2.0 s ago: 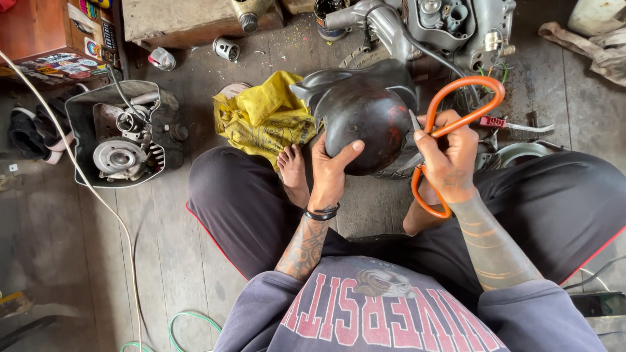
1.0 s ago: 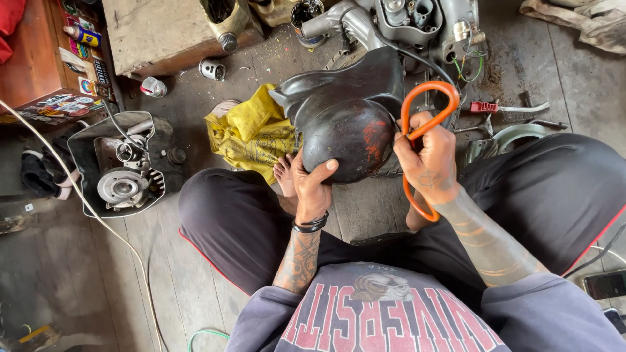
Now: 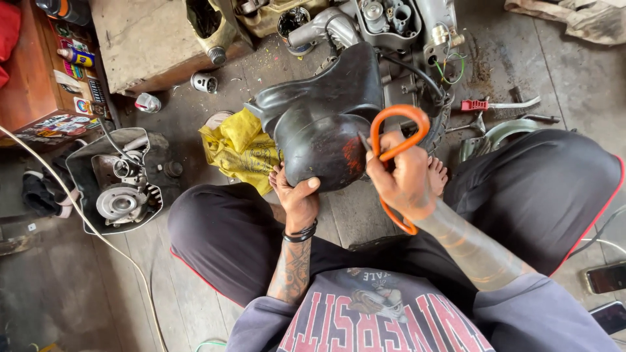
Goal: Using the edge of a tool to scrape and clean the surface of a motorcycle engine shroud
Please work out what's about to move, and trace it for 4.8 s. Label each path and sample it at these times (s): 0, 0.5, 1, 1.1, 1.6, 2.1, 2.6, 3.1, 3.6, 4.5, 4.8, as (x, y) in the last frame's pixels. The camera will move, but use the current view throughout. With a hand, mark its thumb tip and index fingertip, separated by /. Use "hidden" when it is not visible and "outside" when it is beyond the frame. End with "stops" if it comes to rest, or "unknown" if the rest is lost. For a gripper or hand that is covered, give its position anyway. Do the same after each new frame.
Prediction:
orange-handled scissors: (391, 161) (391, 160) (392, 156) (391, 160) (379, 168) (372, 167) (369, 166) (371, 162) (375, 161) stops
left hand: (315, 183)/(301, 166) (307, 183)/(296, 168) (305, 183)/(294, 169) (305, 184)/(295, 170) (309, 180)/(296, 166) (309, 177)/(296, 164) stops
right hand: (374, 150)/(374, 149) (372, 151)/(376, 155) (371, 153)/(376, 158) (372, 153)/(377, 158) (367, 157)/(371, 160) (362, 157)/(365, 159) (358, 160)/(362, 159) (361, 157)/(362, 156) (363, 156)/(367, 157) stops

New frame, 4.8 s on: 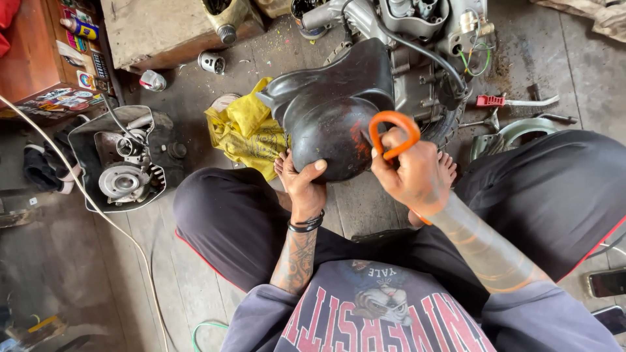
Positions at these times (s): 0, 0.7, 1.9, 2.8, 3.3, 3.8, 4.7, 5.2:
orange-handled scissors: (391, 155) (395, 156) (407, 143) (406, 149) (408, 144) (407, 148) (405, 150) (394, 156)
right hand: (378, 148)/(383, 151) (382, 147)/(389, 148) (390, 139)/(394, 143) (390, 137)/(394, 143) (391, 137)/(395, 142) (392, 138)/(396, 143) (391, 140)/(394, 144) (380, 147)/(385, 148)

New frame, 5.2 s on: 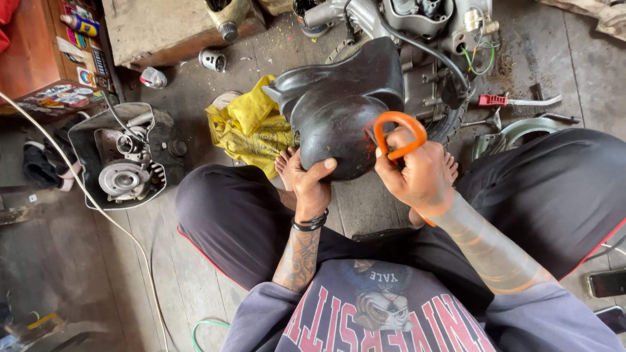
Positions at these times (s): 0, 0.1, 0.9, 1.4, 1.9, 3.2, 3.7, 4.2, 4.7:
orange-handled scissors: (397, 156) (404, 146) (403, 148) (400, 151) (395, 154) (399, 144) (399, 147) stops

